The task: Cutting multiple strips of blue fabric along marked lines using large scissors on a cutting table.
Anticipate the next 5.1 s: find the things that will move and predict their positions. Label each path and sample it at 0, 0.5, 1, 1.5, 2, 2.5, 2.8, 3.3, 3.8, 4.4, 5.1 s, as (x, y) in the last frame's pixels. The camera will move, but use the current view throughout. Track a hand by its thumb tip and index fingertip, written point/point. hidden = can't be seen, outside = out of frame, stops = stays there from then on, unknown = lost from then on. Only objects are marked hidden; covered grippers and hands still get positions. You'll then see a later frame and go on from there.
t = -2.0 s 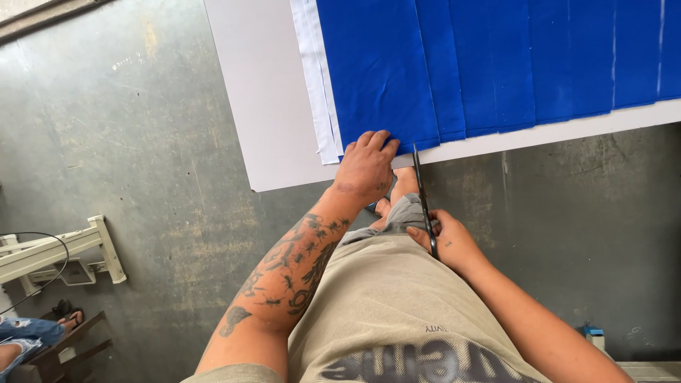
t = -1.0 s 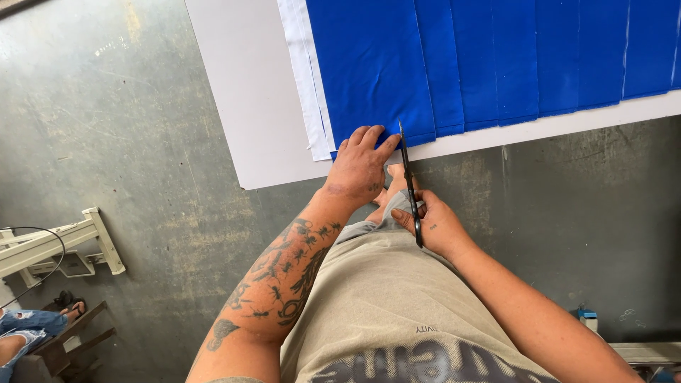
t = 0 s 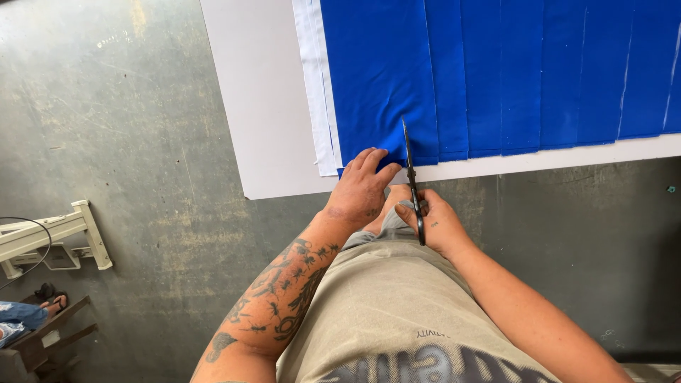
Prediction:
large black-handled scissors: (412, 181) (408, 159) (406, 148) (406, 137) (403, 116) (399, 92) (398, 92) (395, 67) (393, 33) (389, 8) outside
left hand: (379, 186)/(397, 169) (381, 189)/(395, 174) (378, 190)/(392, 178) (377, 185)/(391, 176) (379, 182)/(393, 176) (377, 181)/(394, 175) (359, 125)/(365, 104) (354, 40)/outside (359, 50)/(339, 2) (360, 54)/(341, 7) (358, 56)/(340, 9)
right hand: (395, 205)/(410, 202) (385, 181)/(404, 183) (381, 166)/(400, 171) (383, 158)/(401, 164) (382, 137)/(398, 147) (376, 106)/(396, 120) (375, 111)/(394, 124) (374, 85)/(394, 100) (365, 54)/(391, 72) (362, 26)/(387, 46) outside/(380, 5)

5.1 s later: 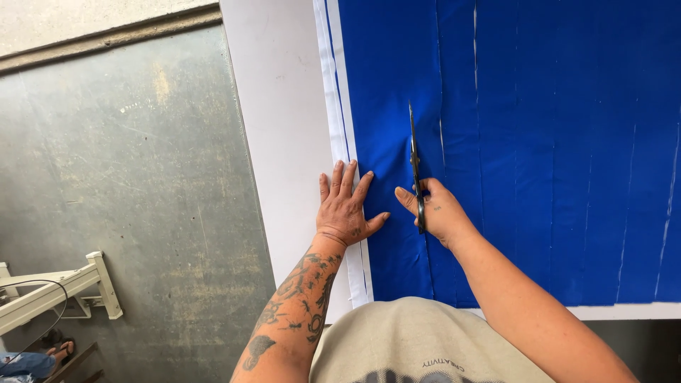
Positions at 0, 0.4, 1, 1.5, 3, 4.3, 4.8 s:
large black-handled scissors: (416, 166) (415, 158) (412, 133) (408, 111) (402, 43) (405, 4) (446, 141)
right hand: (394, 185)/(410, 188) (394, 175)/(410, 181) (390, 150)/(407, 161) (388, 128)/(403, 141) (377, 52)/(397, 77) (381, 17)/(404, 28) (419, 192)/(435, 177)

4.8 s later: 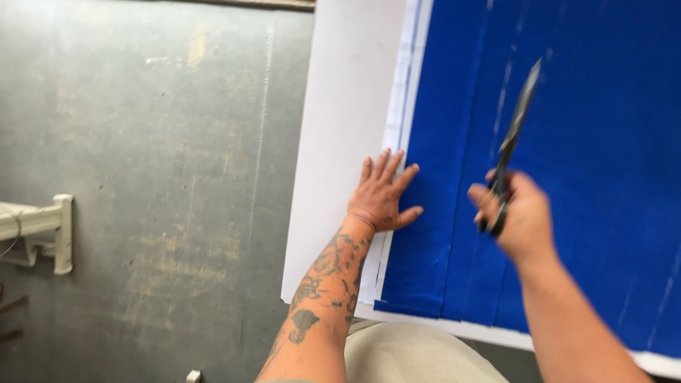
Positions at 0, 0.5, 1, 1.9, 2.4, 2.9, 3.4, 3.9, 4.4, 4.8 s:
large black-handled scissors: (510, 147) (446, 374) (416, 375) (403, 346) (403, 340) (407, 340) (409, 333) (410, 307) (412, 288) (413, 289)
left hand: (420, 208)/(416, 163) (369, 271)/(379, 252) (370, 315)/(387, 295) (378, 316)/(405, 296) (378, 318)/(405, 297) (378, 320)/(403, 302) (370, 325)/(394, 309) (371, 324)/(392, 309) (373, 321)/(387, 309) (374, 318)/(386, 308)
right hand: (471, 189)/(486, 180) outside outside (382, 369)/(400, 355) (380, 362)/(398, 349) (385, 361)/(399, 351) (389, 350)/(400, 346) (390, 325)/(401, 323) (390, 308)/(407, 305) (389, 307)/(407, 305)

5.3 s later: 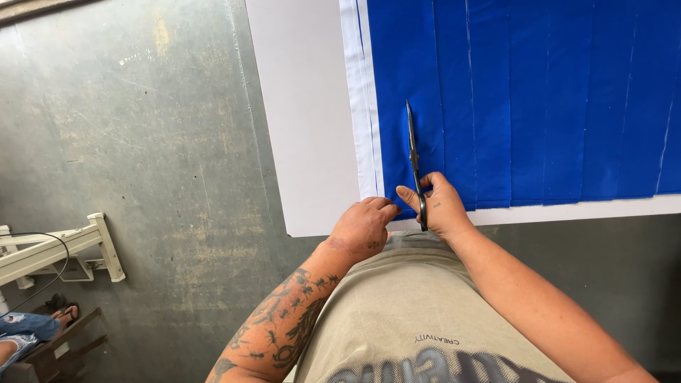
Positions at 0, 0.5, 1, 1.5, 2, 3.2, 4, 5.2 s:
large black-handled scissors: (415, 165) (409, 141) (409, 122) (409, 117) (407, 93) (399, 36) (393, 1) outside
left hand: (382, 222)/(397, 214) (378, 218)/(395, 210) (389, 113)/(376, 60) (389, 116)/(377, 63) (389, 117)/(378, 64) stops
right hand: (394, 188)/(415, 189) (390, 162)/(411, 167) (389, 142)/(413, 150) (387, 136)/(409, 143) (385, 117)/(406, 123) (376, 55)/(399, 70) (369, 13)/(393, 36) outside

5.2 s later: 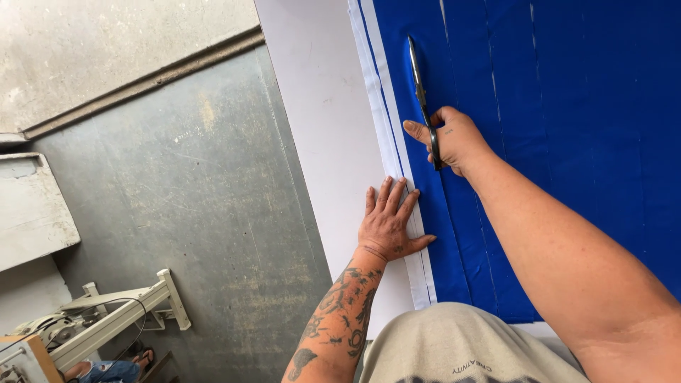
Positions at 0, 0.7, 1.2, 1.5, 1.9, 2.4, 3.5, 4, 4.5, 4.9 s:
large black-handled scissors: (422, 102) (417, 78) (415, 63) (414, 54) (413, 45) (410, 27) (504, 381) (477, 374) (453, 357) (452, 353)
left hand: (434, 239)/(419, 190) (434, 238)/(419, 191) (433, 239)/(418, 191) (434, 239)/(419, 191) (432, 240)/(418, 191) (435, 239)/(422, 190) (414, 339)/(415, 310) (427, 335)/(428, 318) (436, 319)/(434, 307) (436, 319)/(436, 310)
right hand: (402, 118)/(425, 127) (396, 90)/(420, 104) (393, 78)/(419, 85) (389, 62)/(413, 74) (389, 61)/(415, 69) (387, 45)/(415, 56) outside outside outside/(458, 367) outside/(457, 365)

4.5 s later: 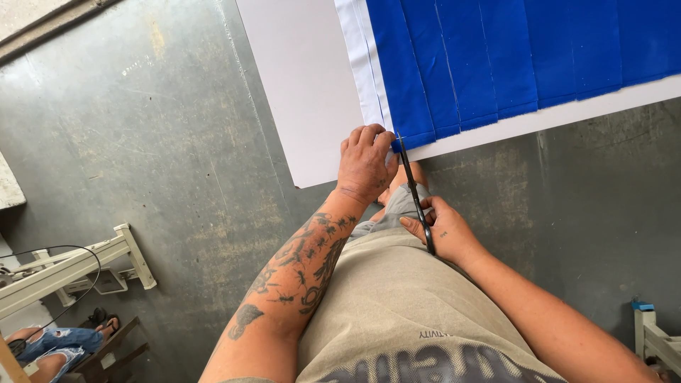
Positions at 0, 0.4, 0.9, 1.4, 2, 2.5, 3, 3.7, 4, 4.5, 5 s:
large black-handled scissors: (413, 191) (412, 185) (414, 187) (407, 170) (401, 149) (394, 129) (393, 119) (389, 91) (388, 83) (379, 53) (371, 26)
right hand: (403, 220)/(420, 209) (400, 216)/(419, 204) (401, 215)/(418, 208) (393, 196)/(413, 189) (384, 174)/(403, 174) (379, 150)/(398, 157) (375, 141)/(392, 146) (368, 113)/(389, 121) (370, 107)/(388, 115) (358, 72)/(380, 89) (349, 43)/(373, 64)

